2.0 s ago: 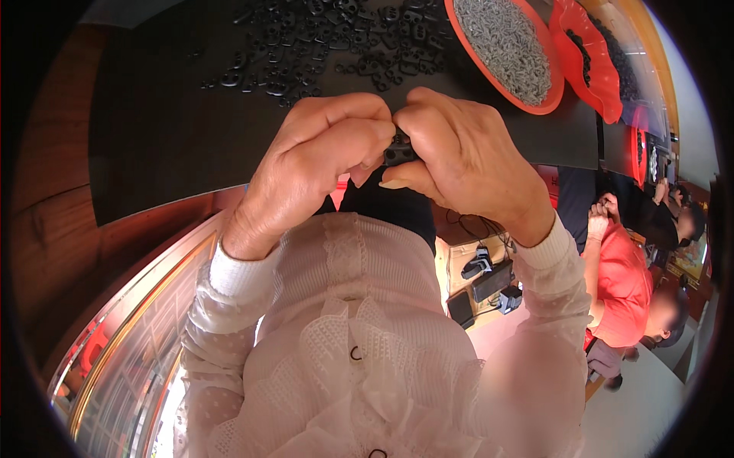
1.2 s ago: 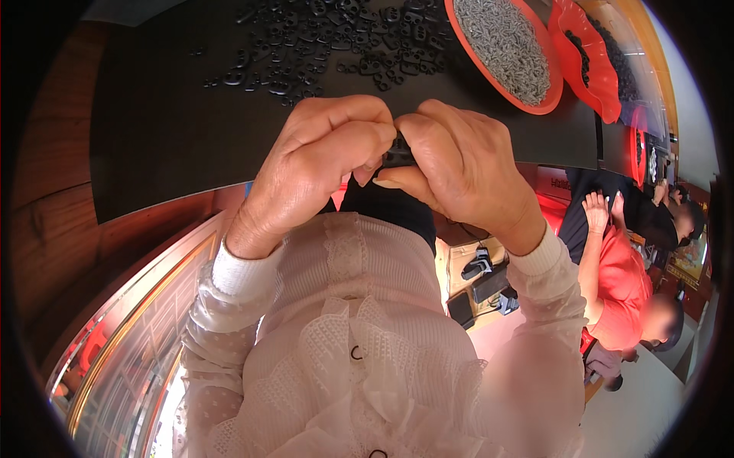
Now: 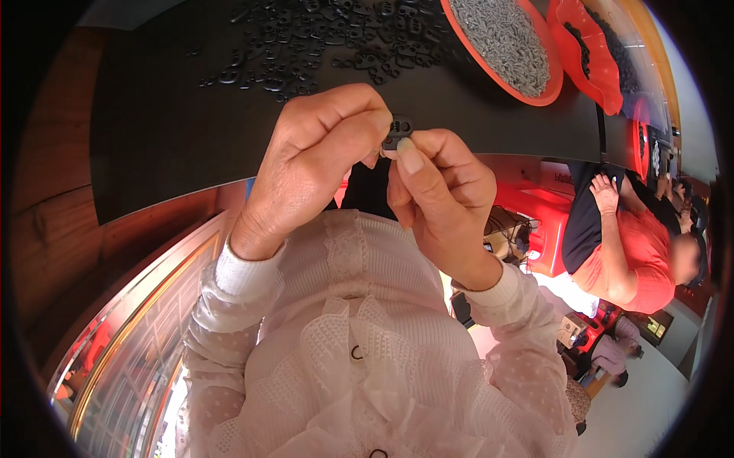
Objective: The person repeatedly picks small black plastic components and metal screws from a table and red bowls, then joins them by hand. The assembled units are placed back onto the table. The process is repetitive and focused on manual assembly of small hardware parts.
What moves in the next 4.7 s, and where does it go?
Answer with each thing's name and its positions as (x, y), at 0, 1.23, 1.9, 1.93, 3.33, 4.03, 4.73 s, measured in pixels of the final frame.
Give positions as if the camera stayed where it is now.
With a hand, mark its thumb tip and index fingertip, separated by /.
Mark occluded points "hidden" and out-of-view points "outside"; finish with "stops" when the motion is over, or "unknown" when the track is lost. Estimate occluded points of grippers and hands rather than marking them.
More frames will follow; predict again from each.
black plastic cord lock: (397, 134) (413, 112) (394, 145) (394, 145) (386, 141) (380, 143) (395, 145)
left hand: (378, 119)/(376, 143) (394, 106)/(396, 126) (365, 137)/(345, 158) (363, 137)/(343, 158) (358, 156)/(360, 140) (362, 152)/(323, 153) (369, 134)/(344, 159)
right hand: (414, 154)/(393, 153) (433, 125)/(412, 129) (374, 171)/(414, 137) (373, 170)/(414, 138) (353, 172)/(411, 147) (375, 152)/(409, 146) (404, 124)/(413, 145)

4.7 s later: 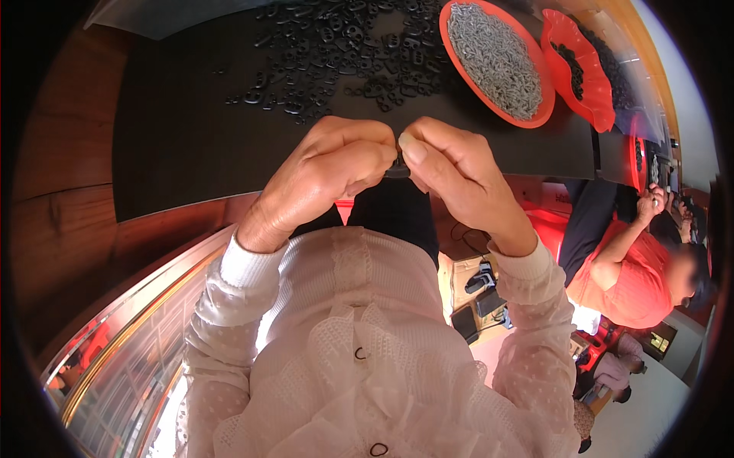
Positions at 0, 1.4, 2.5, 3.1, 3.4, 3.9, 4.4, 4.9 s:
black plastic cord lock plunger: hidden hidden hidden hidden hidden hidden (413, 123) (398, 151)
left hand: (376, 155)/(354, 176) (409, 167)/(375, 185) (417, 170)/(382, 183) (416, 172)/(383, 184) (418, 183)/(372, 190) (418, 178)/(376, 189) (399, 132)/(389, 154) (384, 139)/(373, 175)
right hand: (406, 147)/(414, 166) (532, 49)/(526, 42) (361, 42)/(361, 33) (399, 48)/(398, 34) (399, 81)/(404, 71) (405, 97)/(405, 86) (422, 139)/(429, 123) (388, 167)/(411, 148)

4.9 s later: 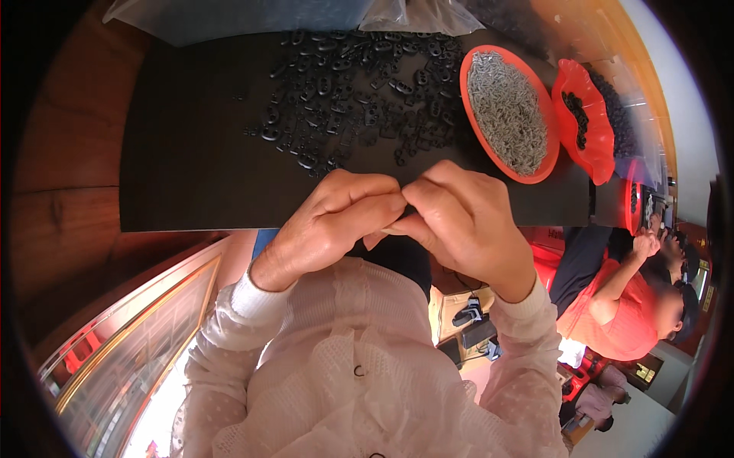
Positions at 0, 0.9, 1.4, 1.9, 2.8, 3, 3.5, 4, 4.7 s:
left hand: (397, 196)/(383, 228) (407, 206)/(404, 216) (398, 204)/(392, 215) (390, 203)/(389, 206) (391, 212)/(385, 214) (386, 210)/(382, 216) (389, 209)/(384, 213) (390, 202)/(386, 211) (388, 194)/(388, 211)
right hand: (397, 220)/(421, 206) (564, 280)/(575, 266) (589, 411)/(596, 402) (604, 433)/(599, 426) (512, 113)/(515, 111) (501, 108)/(508, 109) (501, 97)/(509, 99) (512, 92)/(522, 108) (407, 167)/(428, 181)

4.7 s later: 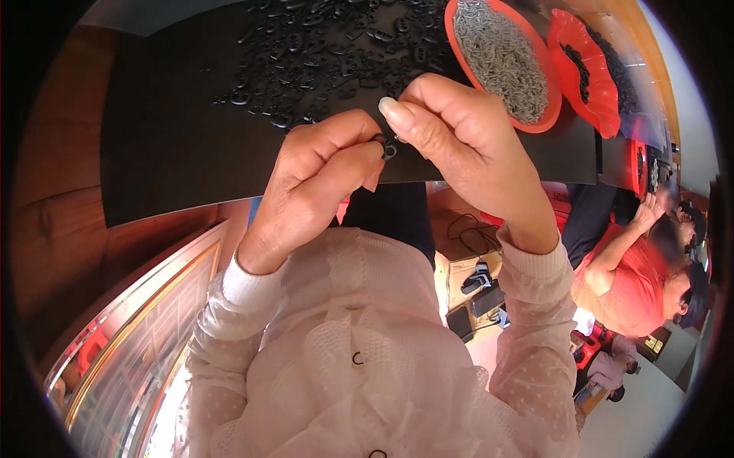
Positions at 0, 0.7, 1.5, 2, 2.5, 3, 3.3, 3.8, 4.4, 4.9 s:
black plastic cord lock plunger: (385, 147) (387, 149) (385, 146) (390, 150) (383, 151) (393, 161) (395, 162) (396, 167) (395, 158) (380, 154)
small metal spring: (396, 137) (393, 140) (391, 143) hidden hidden hidden (406, 158) (408, 163) (406, 154) (392, 148)
black oval cord lock housing: hidden hidden hidden hidden hidden hidden hidden hidden (381, 47) (414, 113)
left hand: (371, 146)/(373, 166) (368, 152)/(387, 156) (368, 153)/(372, 168) (369, 156)/(377, 170) (368, 156)/(359, 171) (375, 165)/(364, 178) (381, 165)/(371, 178) (380, 170)/(374, 179) (380, 162)/(371, 178) (365, 156)/(365, 175)
right hand: (388, 111)/(415, 129) (378, 120)/(406, 133) (391, 129)/(405, 133) (394, 136)/(407, 136) (394, 148)/(400, 146) (404, 159)/(410, 152) (407, 16)/(410, 13) (404, 38)/(403, 30) (388, 48)/(405, 38) (412, 99)/(435, 118)

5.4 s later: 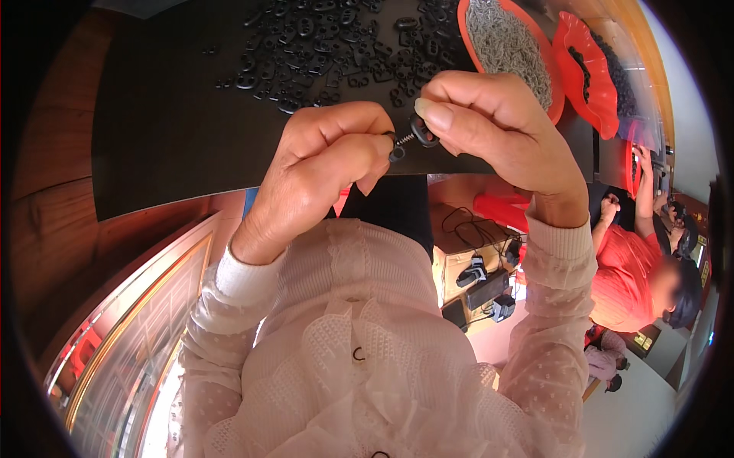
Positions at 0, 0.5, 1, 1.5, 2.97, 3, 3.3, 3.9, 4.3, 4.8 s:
black oval cord lock housing: (423, 129) (418, 133) (415, 133) (410, 132) (408, 152) (407, 152) (404, 149) stops
left hand: (373, 145)/(381, 163) (384, 141)/(382, 165) (390, 139)/(382, 168) (389, 139)/(382, 166) (385, 139)/(376, 169) (383, 139)/(374, 170) (378, 134)/(379, 164) (380, 139)/(369, 164) (376, 149)/(367, 160) (372, 140)/(371, 164)
right hand: (420, 111)/(454, 138) (418, 119)/(455, 137) (412, 119)/(450, 136) (406, 122)/(424, 124) (385, 175)/(427, 145) (384, 177)/(427, 147) (379, 174)/(423, 144) (373, 171)/(423, 148) (377, 171)/(426, 148) (380, 170)/(426, 145)

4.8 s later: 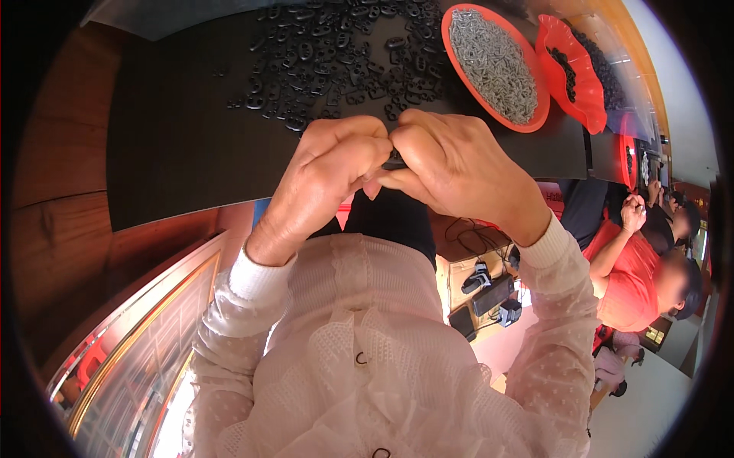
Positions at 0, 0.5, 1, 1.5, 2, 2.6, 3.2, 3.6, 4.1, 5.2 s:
left hand: (367, 152)/(368, 174) (365, 153)/(358, 175) (380, 154)/(378, 177) (408, 169)/(367, 184) (418, 173)/(373, 185) (412, 163)/(380, 187) (418, 165)/(382, 182) (417, 164)/(380, 183) (416, 164)/(381, 182) (413, 161)/(386, 182)
right hand: (377, 180)/(417, 153) (375, 174)/(415, 160) (408, 142)/(414, 156) (409, 139)/(423, 177) (601, 80)/(587, 92) (440, 45)/(432, 30) (386, 52)/(378, 41) (439, 33)/(438, 34) (405, 31)/(397, 27) (379, 35)/(388, 30)

